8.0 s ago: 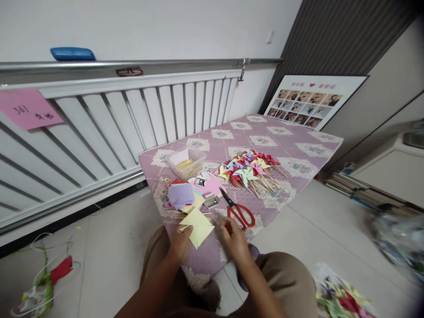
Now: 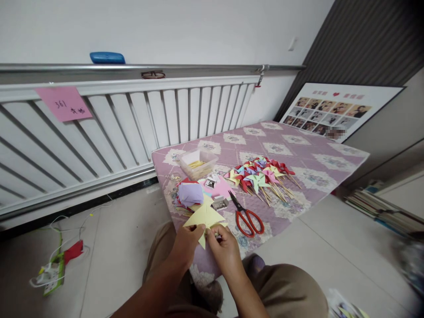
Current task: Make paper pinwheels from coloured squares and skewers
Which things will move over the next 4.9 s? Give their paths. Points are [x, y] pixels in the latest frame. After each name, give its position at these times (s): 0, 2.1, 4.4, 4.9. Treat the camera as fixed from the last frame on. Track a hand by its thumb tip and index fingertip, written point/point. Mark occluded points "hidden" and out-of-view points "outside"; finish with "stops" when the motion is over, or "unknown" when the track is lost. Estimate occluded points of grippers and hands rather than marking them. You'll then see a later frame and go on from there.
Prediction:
right hand: [209, 228]/[211, 240] [211, 226]/[209, 220] [208, 228]/[208, 238] [206, 231]/[207, 239]

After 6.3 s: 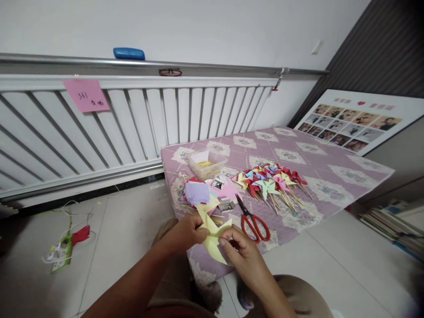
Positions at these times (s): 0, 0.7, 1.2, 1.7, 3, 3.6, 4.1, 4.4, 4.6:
yellow pinwheel paper: [213, 234] [214, 232] [215, 229] [215, 229] [206, 223] stops
left hand: [205, 234]/[209, 236] [207, 232]/[206, 237] [209, 231]/[206, 236] [211, 232]/[212, 235] [205, 226]/[202, 229] [204, 226]/[204, 229] stops
right hand: [221, 238]/[222, 246] [217, 231]/[220, 238] [216, 228]/[228, 208] [216, 230]/[226, 205] [233, 215]/[231, 218] [225, 207]/[227, 204] unknown

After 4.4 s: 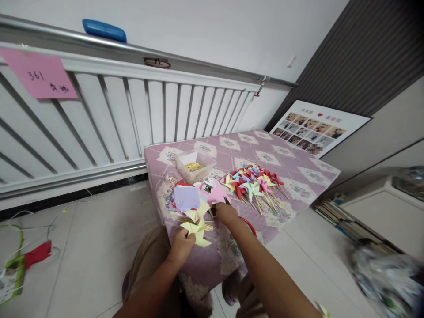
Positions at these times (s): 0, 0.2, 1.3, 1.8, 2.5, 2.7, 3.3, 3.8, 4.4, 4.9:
yellow pinwheel paper: [197, 231] [197, 231] [196, 232] [196, 231] [197, 231] [196, 231] [195, 232] [196, 230] [196, 233] [203, 242]
left hand: [195, 235]/[196, 235] [194, 235]/[196, 235] [194, 235]/[195, 236] [194, 234]/[196, 235] [195, 234]/[195, 236] [194, 234]/[194, 236] [194, 234]/[194, 237] [194, 234]/[194, 237] [195, 236]/[194, 240] [202, 243]/[203, 243]
right hand: [214, 213]/[216, 209] [215, 214]/[215, 210] [213, 214]/[214, 210] [212, 214]/[213, 209] [216, 214]/[216, 216] [217, 233]/[215, 236] [218, 236]/[214, 237] [217, 237]/[215, 236] [221, 234]/[221, 241] [224, 249]/[223, 254]

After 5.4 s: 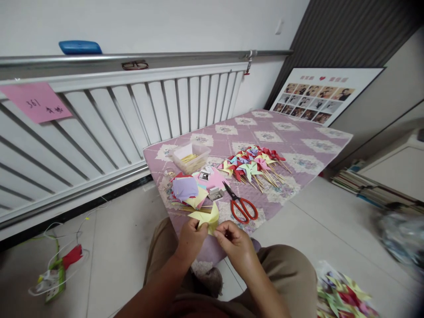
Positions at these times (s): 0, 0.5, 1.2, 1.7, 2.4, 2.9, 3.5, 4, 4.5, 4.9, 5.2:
yellow pinwheel paper: [207, 220] [212, 219] [213, 222] [214, 222] [215, 224] [216, 225] [221, 230] [223, 233] [223, 235] [221, 237] [217, 238]
left hand: [205, 224]/[204, 230] [211, 227]/[210, 233] [213, 229]/[211, 239] [215, 230]/[212, 240] [216, 232]/[214, 241] unknown
right hand: [215, 230]/[218, 236] [222, 230]/[217, 234] [221, 230]/[221, 237] [224, 232]/[220, 236] [224, 233]/[222, 239] [222, 235]/[223, 241] [222, 235]/[217, 224] [222, 235]/[216, 228] [223, 237]/[217, 233] [220, 240]/[215, 237] [215, 240]/[211, 239]

